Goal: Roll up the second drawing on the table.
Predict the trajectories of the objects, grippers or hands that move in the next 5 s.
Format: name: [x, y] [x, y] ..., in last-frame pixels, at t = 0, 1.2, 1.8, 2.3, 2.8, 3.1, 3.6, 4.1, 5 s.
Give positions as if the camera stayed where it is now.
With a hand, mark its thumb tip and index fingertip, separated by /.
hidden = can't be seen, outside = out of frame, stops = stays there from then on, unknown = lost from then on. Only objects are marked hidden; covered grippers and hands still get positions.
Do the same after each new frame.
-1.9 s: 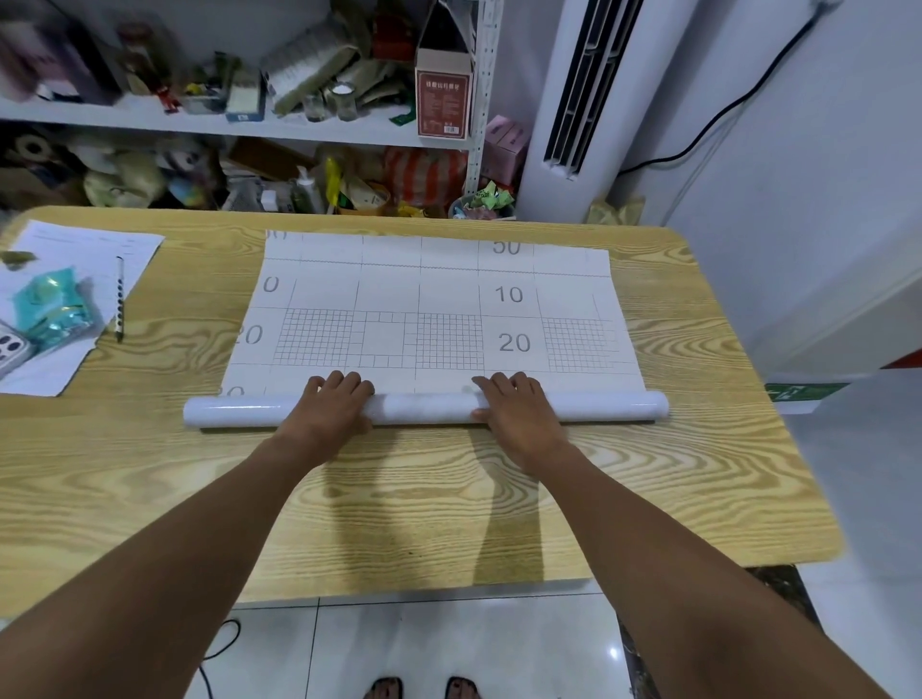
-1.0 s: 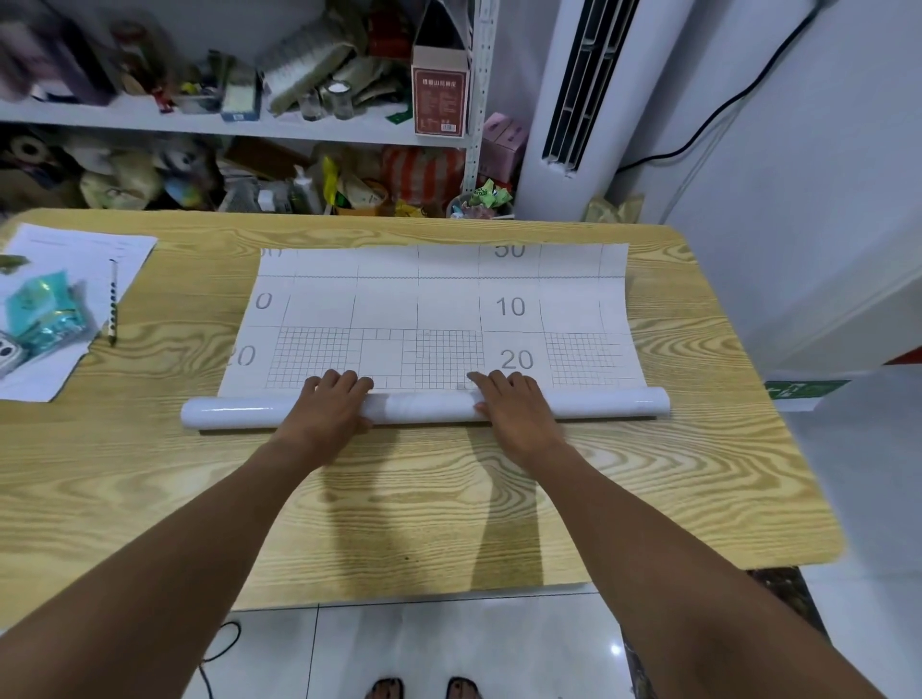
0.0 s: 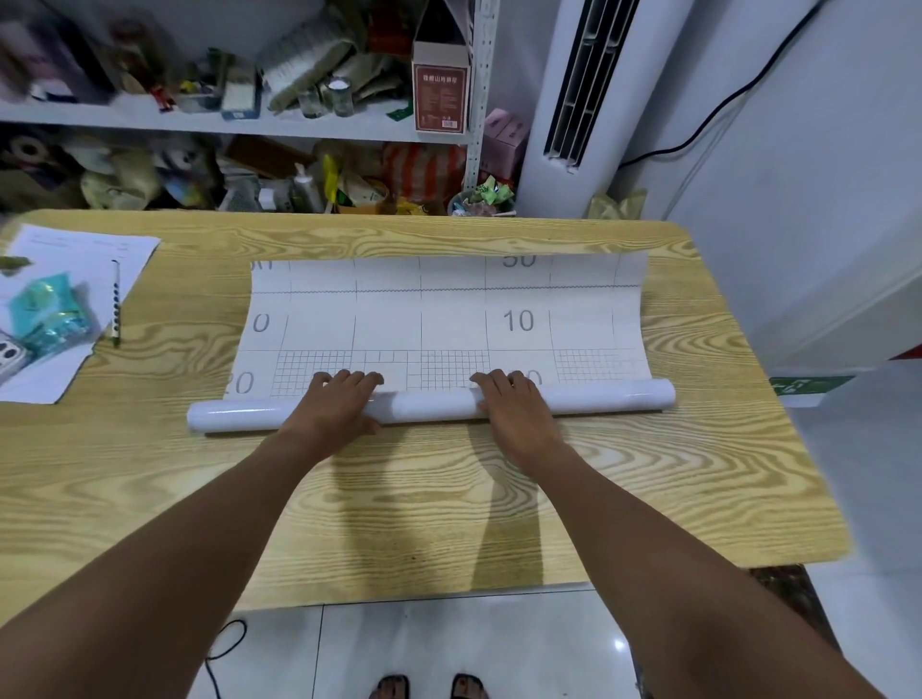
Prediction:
white marble-patterned paper roll: [432, 383] [429, 390] [427, 393] [430, 396] [435, 400] [434, 398] [434, 403] [433, 402] [434, 411]
left hand: [382, 418]/[381, 376] [380, 428]/[378, 391] [377, 407]/[377, 383] [384, 421]/[374, 384] [374, 416]/[371, 392] [370, 403]/[373, 386] [381, 416]/[369, 390] [377, 421]/[371, 385] [371, 434]/[365, 395]
right hand: [485, 399]/[479, 377] [482, 400]/[482, 387] [469, 417]/[479, 379] [483, 405]/[473, 381] [482, 399]/[487, 393] [478, 424]/[491, 394] [478, 407]/[482, 386] [479, 394]/[478, 374] [468, 402]/[476, 384]

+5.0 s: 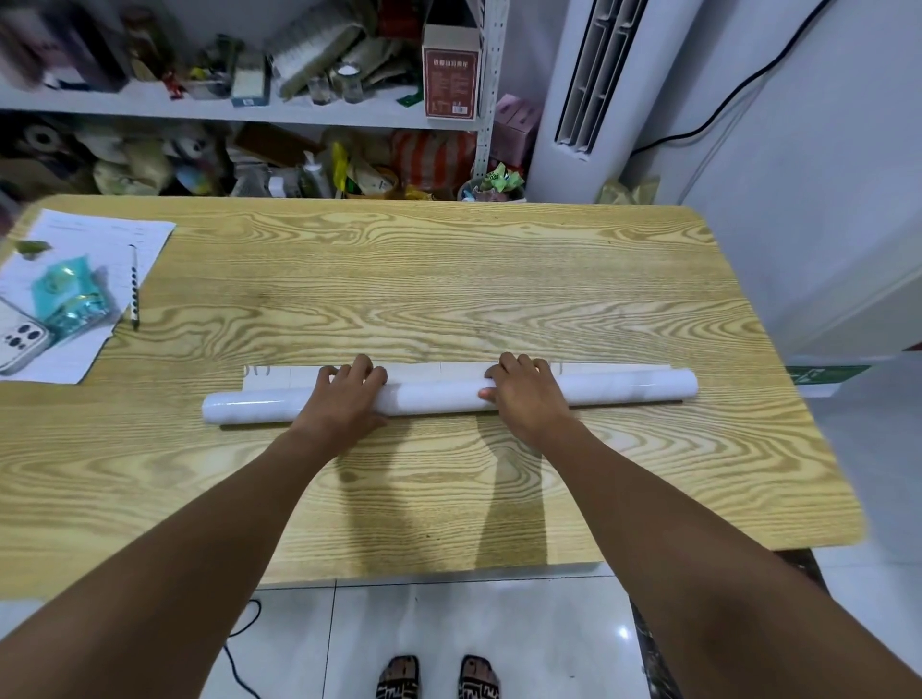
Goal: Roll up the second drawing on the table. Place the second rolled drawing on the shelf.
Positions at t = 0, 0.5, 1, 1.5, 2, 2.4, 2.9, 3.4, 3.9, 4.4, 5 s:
white marble-patterned paper roll: [448, 393] [447, 385] [445, 370] [445, 354] [450, 269] outside hidden hidden hidden hidden hidden
left hand: [386, 415]/[379, 378] [382, 389]/[384, 358] [403, 392]/[388, 356] [397, 372]/[378, 348] [380, 282]/[364, 253] [294, 5]/outside unknown
right hand: [481, 385]/[489, 368] [485, 393]/[495, 371] [471, 376]/[479, 348] [467, 360]/[487, 341] [478, 279]/[511, 261] [482, 34]/outside outside unknown

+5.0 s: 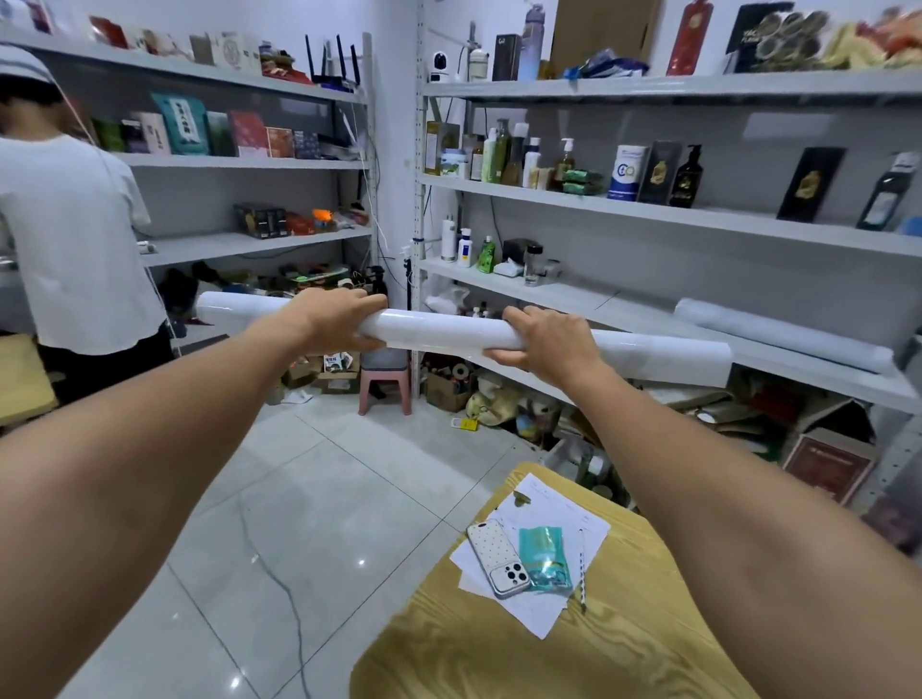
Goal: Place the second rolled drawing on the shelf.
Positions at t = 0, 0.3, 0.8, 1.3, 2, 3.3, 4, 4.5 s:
white marble-patterned paper roll: [458, 334] [374, 306] [341, 294] [406, 260] [471, 247] [663, 256] [698, 274] [730, 295]
left hand: [379, 343]/[378, 314] [306, 306]/[309, 279] [285, 293]/[290, 271] [369, 258]/[372, 243] [444, 246]/[448, 236] [635, 252]/[639, 244] [672, 269]/[674, 262] [702, 292]/[704, 282]
right hand: [487, 346]/[512, 315] [398, 316]/[431, 291] [364, 309]/[394, 291] [423, 272]/[452, 262] [483, 253]/[506, 247] [671, 261]/[691, 258] [712, 281]/[731, 279] [745, 303]/[762, 297]

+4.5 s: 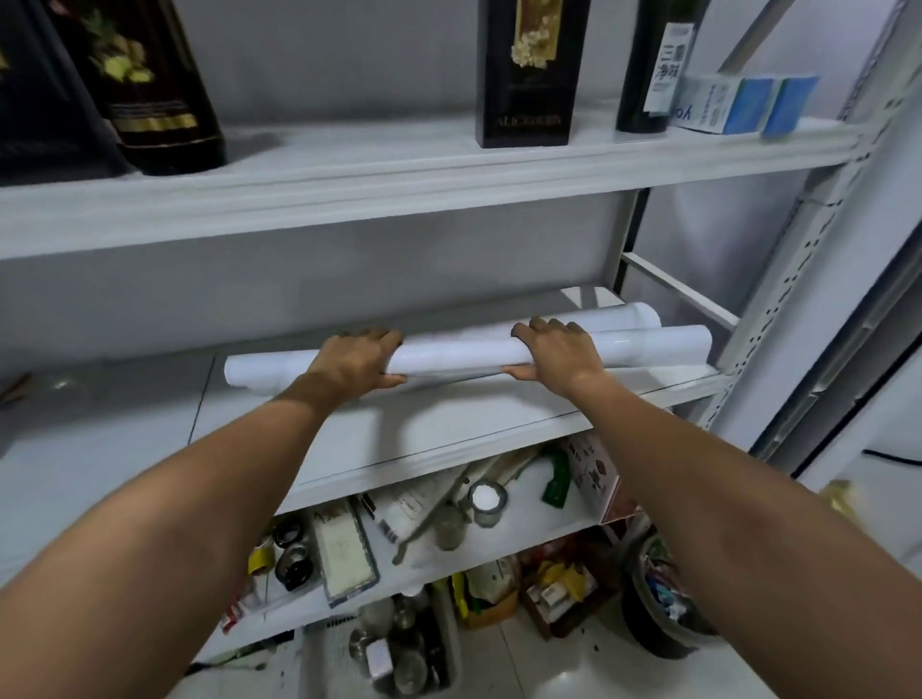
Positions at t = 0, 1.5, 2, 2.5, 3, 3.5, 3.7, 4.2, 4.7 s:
white marble-patterned paper roll: [464, 356] [527, 379] [524, 374] [530, 375] [533, 380] [522, 367] stops
left hand: [406, 376]/[393, 342] [465, 416]/[462, 379] [470, 410]/[465, 369] [478, 402]/[466, 362] [472, 407]/[466, 369] [459, 404]/[458, 364] [461, 394]/[456, 358] [466, 387]/[460, 348] [472, 383]/[468, 348]
right hand: [503, 365]/[519, 332] [553, 390]/[551, 361] [550, 393]/[549, 354] [547, 386]/[545, 342] [547, 388]/[545, 350] [539, 386]/[540, 349] [535, 372]/[535, 335] stops

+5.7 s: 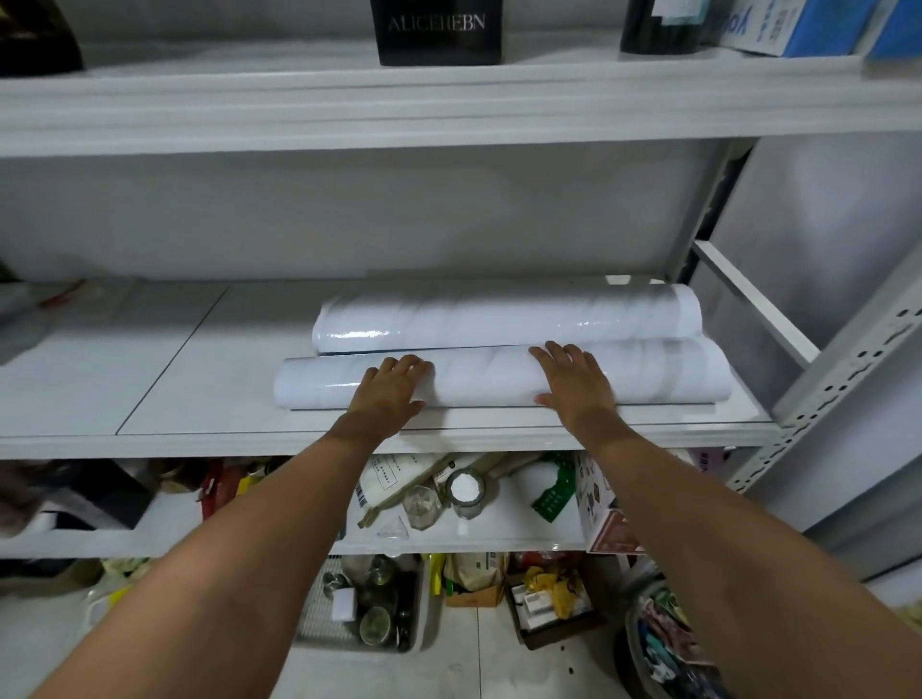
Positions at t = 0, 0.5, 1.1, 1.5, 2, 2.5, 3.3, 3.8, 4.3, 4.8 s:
left hand: [422, 398]/[428, 359] [415, 388]/[429, 350] [419, 386]/[430, 351] [420, 385]/[431, 350] [423, 392]/[432, 357] [430, 398]/[433, 346] [427, 390]/[431, 338] stops

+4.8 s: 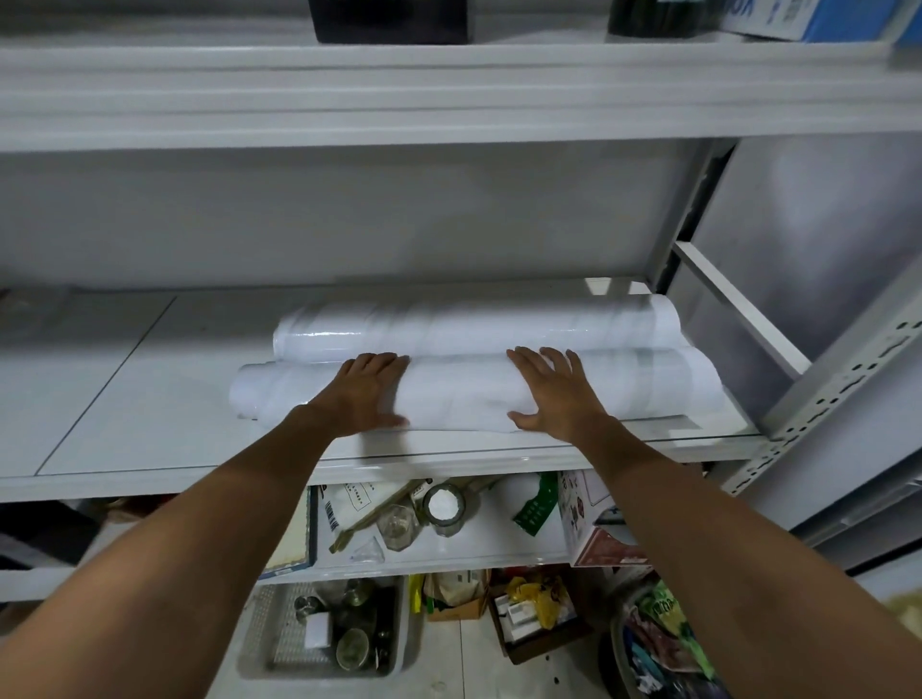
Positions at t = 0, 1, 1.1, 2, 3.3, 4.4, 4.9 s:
white marble-patterned paper roll: [473, 389] [471, 380] [471, 381] [475, 394] [479, 390] [476, 354] [480, 356]
white marble-patterned paper roll: [477, 327] [477, 327] [477, 327] [477, 327] [477, 327] [473, 300] [477, 300]
left hand: [410, 419]/[405, 351] [391, 413]/[397, 358] [389, 418]/[396, 360] [416, 419]/[413, 359] [391, 440]/[392, 376] [400, 396]/[400, 344] [416, 392]/[403, 333]
right hand: [508, 409]/[512, 346] [506, 408]/[511, 342] [505, 414]/[510, 347] [501, 421]/[503, 352] [513, 416]/[519, 353] [496, 378]/[516, 328] [496, 376]/[514, 319]

